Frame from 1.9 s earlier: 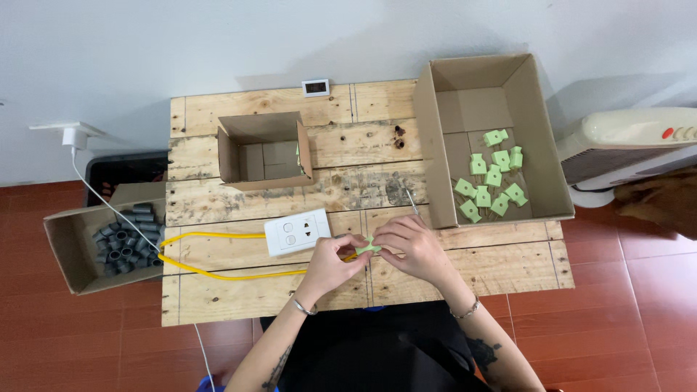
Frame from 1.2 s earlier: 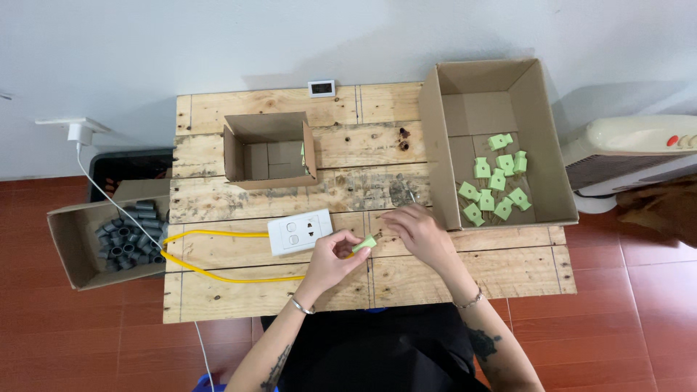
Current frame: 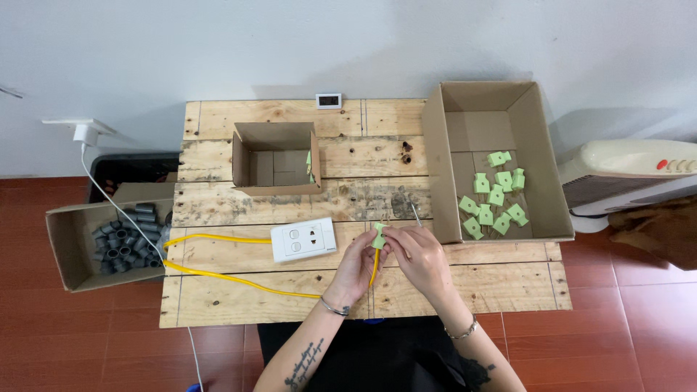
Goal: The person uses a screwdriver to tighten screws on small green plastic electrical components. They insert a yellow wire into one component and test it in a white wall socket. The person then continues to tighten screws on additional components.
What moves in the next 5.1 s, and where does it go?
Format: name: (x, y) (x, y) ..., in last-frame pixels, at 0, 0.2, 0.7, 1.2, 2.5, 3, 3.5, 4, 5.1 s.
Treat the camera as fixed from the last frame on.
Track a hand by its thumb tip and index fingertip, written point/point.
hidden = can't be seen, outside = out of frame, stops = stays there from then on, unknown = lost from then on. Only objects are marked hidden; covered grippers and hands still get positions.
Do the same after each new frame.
yellow electrical cable: (232, 279) (233, 279) (236, 281) (236, 287) (235, 293) stops
clear-handled screwdriver: (416, 215) (416, 215) (416, 215) (423, 232) (422, 256) (413, 257) (411, 252) (411, 252) (418, 249)
right hand: (390, 237)/(383, 233) (394, 240)/(384, 235) (403, 246)/(391, 236) (420, 249)/(428, 242) (438, 266)/(436, 255) (435, 271)/(414, 264) (406, 264)/(413, 248) (404, 258)/(417, 245) (404, 248)/(413, 243)

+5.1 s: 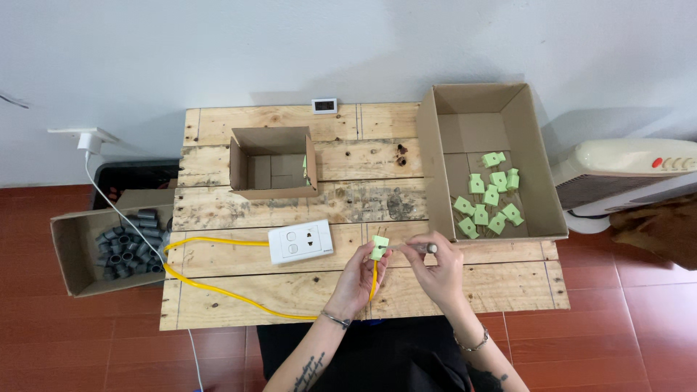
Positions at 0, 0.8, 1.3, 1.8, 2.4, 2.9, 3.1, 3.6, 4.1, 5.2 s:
right hand: (398, 248)/(407, 242) (405, 246)/(410, 246) (399, 252)/(405, 247) (394, 262)/(396, 250) (401, 254)/(396, 245) (393, 257)/(408, 246) (401, 253)/(396, 242) (389, 258)/(400, 247) (397, 254)/(405, 243) (400, 258)/(405, 252)

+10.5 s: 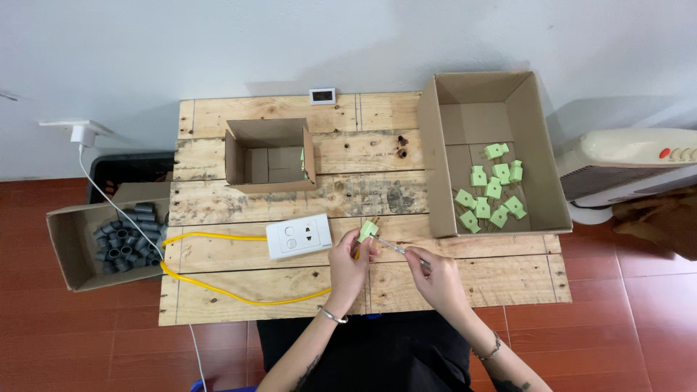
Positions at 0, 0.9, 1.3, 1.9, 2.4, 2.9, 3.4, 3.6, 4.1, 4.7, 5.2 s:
light green plastic plug: (368, 231) (369, 235) (370, 234) (368, 233) (364, 233) (365, 231) (364, 232) (364, 231) (358, 231) (365, 237) (335, 218)
yellow electrical cable: (227, 293) (227, 290) (227, 289) (227, 293) (226, 294) (225, 292) (225, 292) (225, 292) (224, 293) (219, 294) (198, 295)
clear-handled screwdriver: (404, 253) (404, 259) (404, 260) (402, 260) (401, 257) (404, 254) (404, 253) (404, 253) (414, 240) (403, 222) (401, 222)
left hand: (370, 239)/(369, 228) (369, 242)/(370, 235) (371, 242)/(371, 235) (369, 241)/(372, 235) (366, 242)/(366, 232) (365, 240)/(366, 228) (365, 240)/(364, 227) (366, 240)/(364, 228) (361, 241)/(357, 230) (372, 247)/(363, 234) (323, 251)/(321, 249)
right hand: (407, 258)/(401, 253) (407, 264)/(406, 255) (404, 265)/(404, 258) (401, 267)/(402, 256) (404, 263)/(398, 256) (407, 257)/(402, 255) (408, 254)/(404, 253) (408, 255)/(403, 252) (414, 252)/(410, 237) (389, 249)/(399, 221) (332, 232)/(328, 224)

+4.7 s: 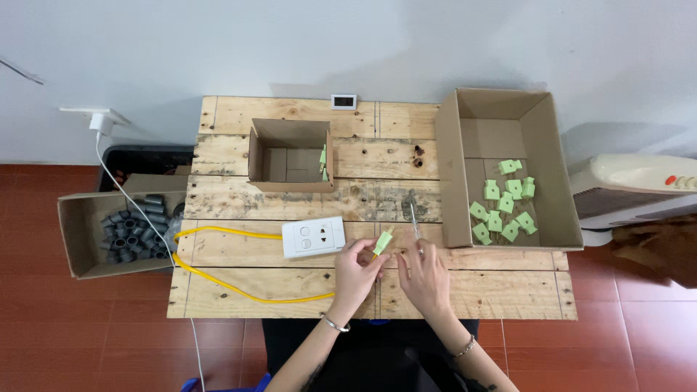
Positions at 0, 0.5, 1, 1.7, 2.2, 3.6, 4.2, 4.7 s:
light green plastic plug: (382, 242) (356, 220) (329, 224) (321, 228) (320, 233) stops
yellow electrical cable: (235, 289) (219, 288) (197, 258) (198, 252) (200, 255) (205, 259) stops
left hand: (389, 252)/(380, 238) (345, 252)/(344, 249) (305, 252)/(285, 237) (311, 248)/(290, 228) (311, 247)/(292, 227) (300, 239)/(304, 231) (298, 241)/(302, 230) (308, 245)/(306, 229)
right hand: (403, 255)/(415, 228) (351, 235)/(348, 226) (320, 230)/(320, 224) (313, 237)/(316, 226) (313, 245)/(314, 228) stops

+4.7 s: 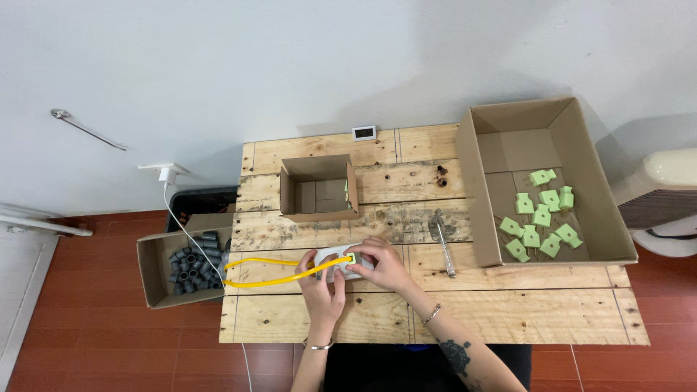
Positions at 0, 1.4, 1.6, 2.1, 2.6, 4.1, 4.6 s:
left hand: (337, 270)/(335, 255) (338, 269)/(317, 248) (339, 270)/(309, 248) (336, 269)/(314, 250) (332, 272)/(328, 252) (336, 268)/(335, 257) (335, 268)/(333, 256)
right hand: (345, 268)/(345, 254) (369, 269)/(347, 254) (369, 269)/(347, 254) (370, 268)/(347, 254) (369, 268)/(348, 253) stops

